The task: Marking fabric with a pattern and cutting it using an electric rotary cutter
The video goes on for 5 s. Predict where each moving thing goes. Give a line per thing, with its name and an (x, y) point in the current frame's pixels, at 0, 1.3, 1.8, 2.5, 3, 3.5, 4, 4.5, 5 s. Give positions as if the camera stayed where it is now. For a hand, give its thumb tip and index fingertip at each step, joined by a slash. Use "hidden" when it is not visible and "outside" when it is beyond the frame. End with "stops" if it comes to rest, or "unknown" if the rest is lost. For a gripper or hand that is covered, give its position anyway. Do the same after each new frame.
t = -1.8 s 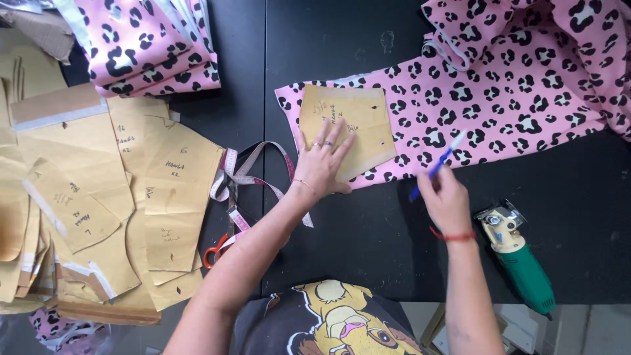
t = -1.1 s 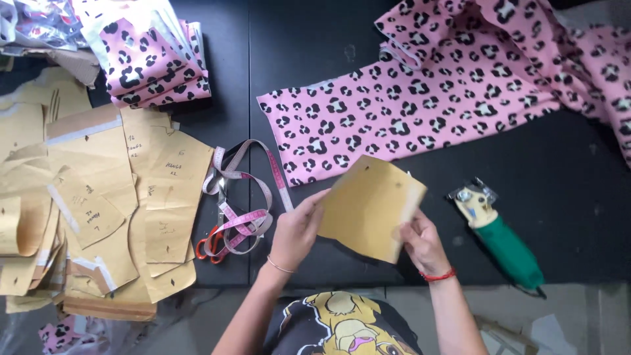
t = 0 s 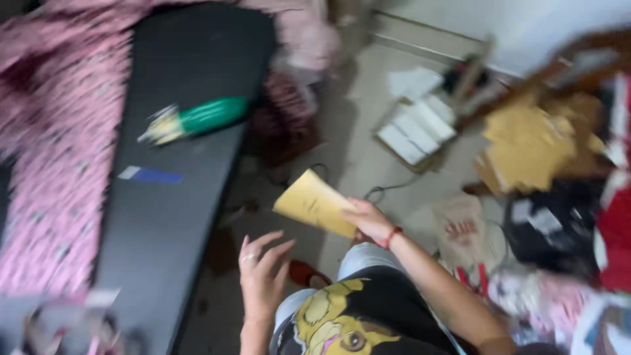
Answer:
green electric rotary cutter: (193, 120) (193, 120) (193, 120) (188, 116) (158, 179) (134, 183) (95, 184) (50, 184) (25, 179)
pink and white measuring tape: (80, 342) (80, 342) (80, 342) (81, 335) (56, 344) stops
left hand: (287, 251)/(295, 241) (439, 170)/(444, 153) (264, 252)/(251, 237) (107, 286)/(78, 290) (78, 255)/(60, 250) (100, 218)/(64, 218) (98, 219)/(64, 221) (93, 221)/(58, 223) (87, 220)/(60, 222)
right hand: (344, 215)/(342, 211) (432, 172)/(428, 170) (276, 151)/(270, 148) (177, 136)/(177, 113) (132, 202)/(135, 187) (100, 214)/(112, 185) (60, 220)/(72, 191) (19, 226)/(34, 197) outside/(8, 189)

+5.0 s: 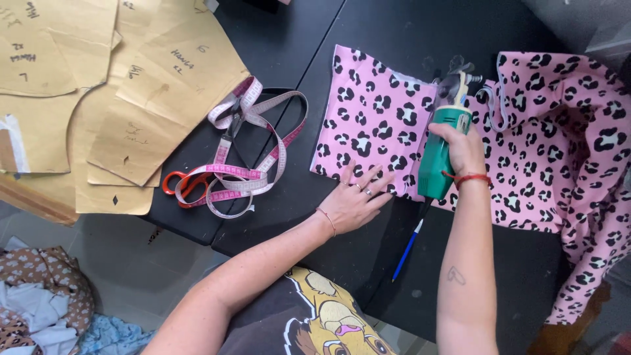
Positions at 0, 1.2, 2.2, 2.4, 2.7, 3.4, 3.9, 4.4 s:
green electric rotary cutter: (445, 135) (393, 254) (337, 223) (328, 220) (367, 254) (408, 231) (390, 307) (379, 318)
pink leopard-print sleeve piece: (375, 120) (325, 195) (306, 207) (306, 207) (306, 207) (306, 207) (334, 184) (312, 227)
short pink fabric scrap: hidden hidden (310, 247) (304, 255) (201, 290) hidden hidden hidden
left hand: (380, 207)/(390, 194) (313, 276)/(329, 266) (310, 280)/(331, 270) (306, 289)/(327, 284) (182, 298)/(196, 299) outside (325, 255)/(341, 236) (333, 258)/(334, 227)
right hand: (421, 127)/(442, 123) (380, 290)/(385, 251) (322, 265)/(325, 222) (316, 262)/(317, 218) (343, 290)/(349, 243) (382, 261)/(387, 248) (368, 324)/(390, 303) (364, 333)/(379, 312)

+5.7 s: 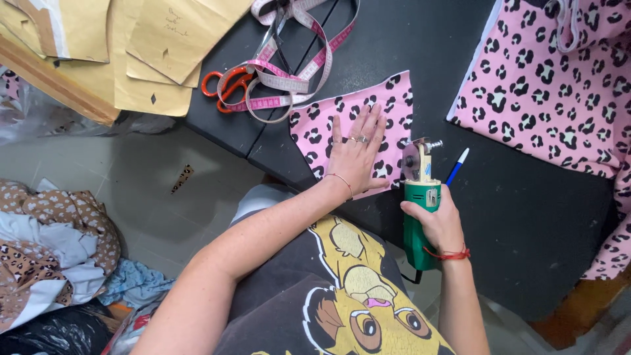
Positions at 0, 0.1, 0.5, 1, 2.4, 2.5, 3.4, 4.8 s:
green electric rotary cutter: (421, 203) (422, 197) (425, 175) (428, 154) (475, 164) (475, 177) (495, 263) (331, 284)
pink leopard-print sleeve piece: (355, 133) (354, 132) (355, 130) (355, 131) (357, 141) (356, 138) (377, 156) (344, 163)
thin pink fabric trimming: hidden hidden hidden hidden (440, 125) (443, 134) (447, 187) hidden
left hand: (388, 184)/(386, 116) (387, 184)/(386, 116) (389, 184)/(386, 115) (389, 183)/(386, 115) (355, 198)/(377, 168) (337, 203)/(358, 178) (433, 182)/(440, 189) (285, 204)/(295, 209)
right hand: (400, 203)/(425, 193) (400, 198)/(425, 188) (403, 178)/(428, 168) (405, 156)/(430, 147) (448, 167)/(475, 149) (453, 184)/(475, 170) (484, 284)/(469, 240) (314, 287)/(339, 271)

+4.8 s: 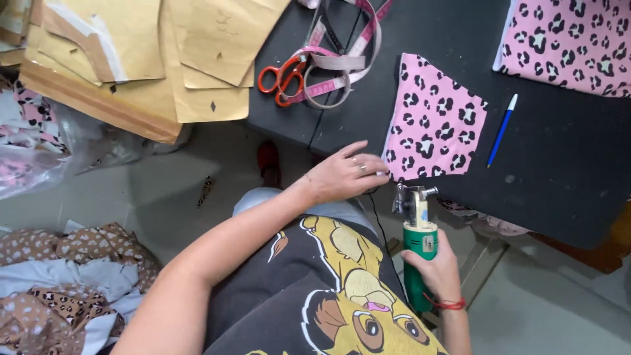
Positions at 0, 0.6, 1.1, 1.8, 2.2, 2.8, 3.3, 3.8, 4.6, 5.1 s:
green electric rotary cutter: (419, 247) (425, 239) (423, 225) (423, 205) (419, 189) (414, 161) (417, 133) (421, 116) (414, 144) (483, 187)
pink leopard-print sleeve piece: (432, 120) (437, 116) (438, 114) (437, 115) (439, 113) (444, 113) (446, 126) stops
curved pink leopard-print strip: hidden hidden hidden hidden hidden (390, 132) (394, 123) (392, 123) (41, 146) hidden
left hand: (373, 176)/(384, 178) (390, 164)/(385, 168) (389, 167)/(385, 167) (388, 166)/(383, 167) (386, 167)/(381, 169) (373, 172)/(372, 172) (366, 178)/(371, 172) (363, 180)/(366, 174) (26, 155)/(39, 151) (109, 118)/(110, 105)
right hand: (405, 252)/(421, 233) (411, 248)/(426, 230) (406, 234)/(424, 212) (406, 212)/(423, 194) (398, 193)/(419, 180) (391, 158)/(415, 157) (395, 121)/(419, 132) (395, 97)/(419, 108) (407, 131)/(420, 120) (459, 182)/(485, 182)

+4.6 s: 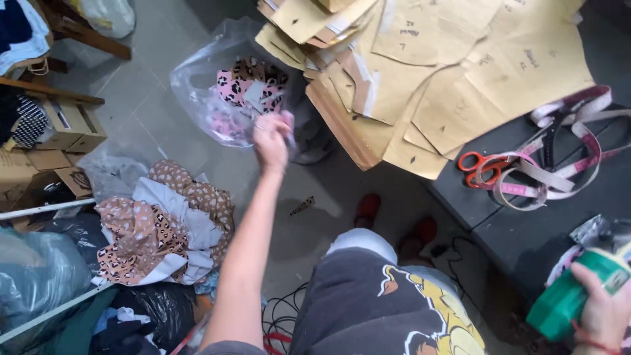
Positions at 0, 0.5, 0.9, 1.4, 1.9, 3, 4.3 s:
green electric rotary cutter: (582, 281) outside outside outside stops
left hand: (275, 129)/(285, 131) (366, 138)/(375, 131) (593, 271)/(587, 236) outside outside outside outside
right hand: (575, 264)/(593, 262) (621, 349)/outside outside outside outside outside outside

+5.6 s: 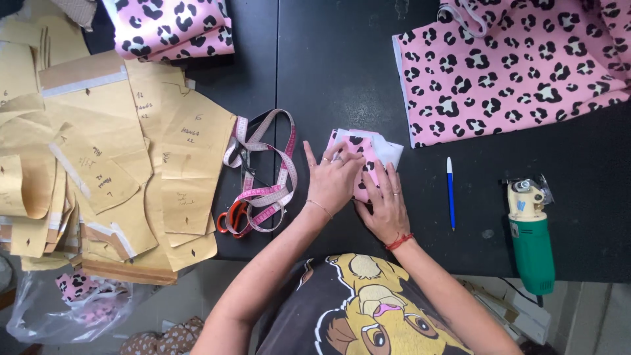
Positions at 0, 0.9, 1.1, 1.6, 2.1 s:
green electric rotary cutter: (530, 235) (530, 235) (530, 235) (532, 244) outside
pink leopard-print sleeve piece: (355, 166) outside outside outside hidden
folded pink and white fabric pieces: (363, 164) outside outside outside hidden
left hand: (358, 168)/(364, 162) (113, 1)/outside (161, 61)/(144, 3) (341, 157)/(357, 140) (482, 197)/(495, 187)
right hand: (353, 199)/(362, 174) (378, 214)/(399, 182) (390, 222)/(398, 201) (497, 231)/(547, 218) (593, 226)/outside

